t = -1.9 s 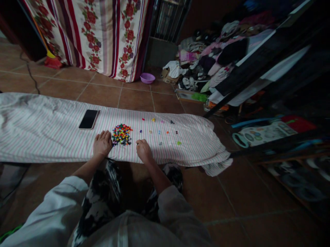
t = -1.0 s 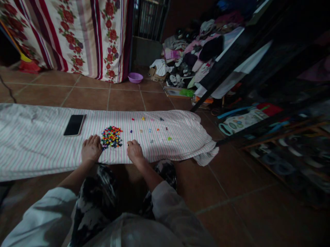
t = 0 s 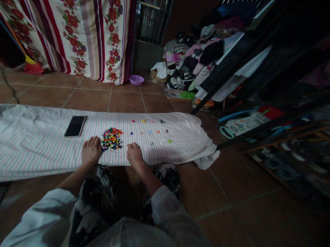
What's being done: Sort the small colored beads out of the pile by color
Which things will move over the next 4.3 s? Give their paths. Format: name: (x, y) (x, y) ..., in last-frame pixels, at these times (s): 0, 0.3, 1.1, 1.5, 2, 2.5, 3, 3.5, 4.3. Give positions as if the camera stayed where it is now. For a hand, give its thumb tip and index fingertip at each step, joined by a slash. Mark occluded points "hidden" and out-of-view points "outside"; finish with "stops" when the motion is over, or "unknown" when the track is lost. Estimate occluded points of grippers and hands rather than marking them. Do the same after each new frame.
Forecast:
right hand: (129, 149)/(127, 147) (128, 149)/(126, 147) (132, 123)/(130, 123) (129, 120)/(127, 121) (126, 121)/(124, 121) (133, 120)/(132, 119) (133, 121)/(133, 122) (136, 121)/(134, 121) (126, 131)/(123, 131)

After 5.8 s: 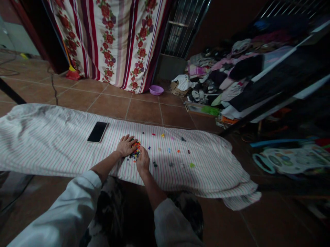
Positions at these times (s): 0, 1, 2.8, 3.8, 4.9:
left hand: (136, 147)/(137, 140) (127, 159)/(129, 150) (137, 165)/(140, 156) (130, 163)/(133, 152) (130, 164)/(133, 154)
right hand: (141, 154)/(139, 146) (141, 155)/(139, 146) (142, 155)/(140, 147) (142, 155)/(140, 153) (158, 155)/(153, 152)

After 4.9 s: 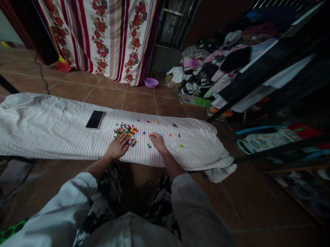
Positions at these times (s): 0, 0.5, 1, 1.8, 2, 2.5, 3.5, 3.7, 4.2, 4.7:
small green bead: (150, 136) (149, 144) hidden hidden hidden hidden (150, 146) stops
small dark gray bead: hidden hidden hidden hidden hidden hidden (161, 133) (166, 131) (177, 126) (177, 126)
right hand: (152, 138)/(148, 136) (153, 145)/(149, 144) (149, 143)/(145, 142) (137, 142)/(135, 141) (138, 142)/(135, 141) (140, 141)/(136, 139) (161, 135)/(160, 132) (167, 133)/(165, 131) (180, 128)/(177, 127) unknown

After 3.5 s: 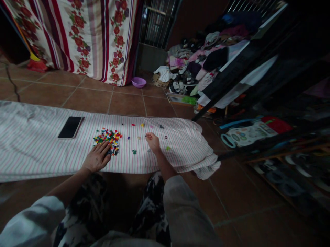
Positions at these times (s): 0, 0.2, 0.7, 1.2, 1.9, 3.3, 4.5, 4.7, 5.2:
small dark gray bead: (146, 136) (151, 133) (163, 128) stops
small orange bead: hidden hidden hidden hidden hidden (120, 134) (154, 135) (156, 136) (156, 137)
right hand: (146, 138)/(145, 135) (152, 135)/(151, 133) (166, 129)/(164, 128) unknown

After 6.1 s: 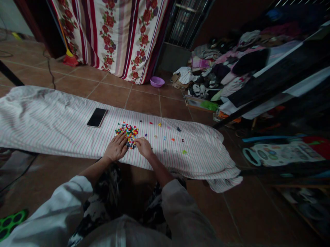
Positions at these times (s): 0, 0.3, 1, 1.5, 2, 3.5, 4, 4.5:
small black bead: hidden hidden hidden hidden (135, 142) (138, 140) (142, 141) (148, 140)
right hand: (136, 143)/(133, 142) (136, 140)/(132, 139) (135, 142)/(132, 140) (135, 141)/(132, 141) (137, 142)/(134, 142) (137, 139)/(139, 138) (142, 140)/(144, 139) (148, 139)/(149, 138)

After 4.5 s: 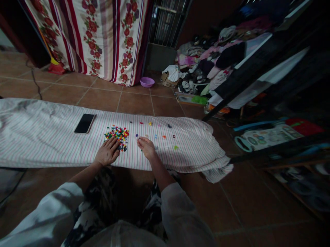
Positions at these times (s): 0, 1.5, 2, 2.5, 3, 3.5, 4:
small black bead: (138, 140) (162, 135) (148, 130) (135, 126) (131, 122) stops
right hand: (138, 139)/(140, 138) (161, 136)/(160, 135) (149, 131)/(147, 129) (137, 127)/(135, 124) (133, 124)/(130, 122) stops

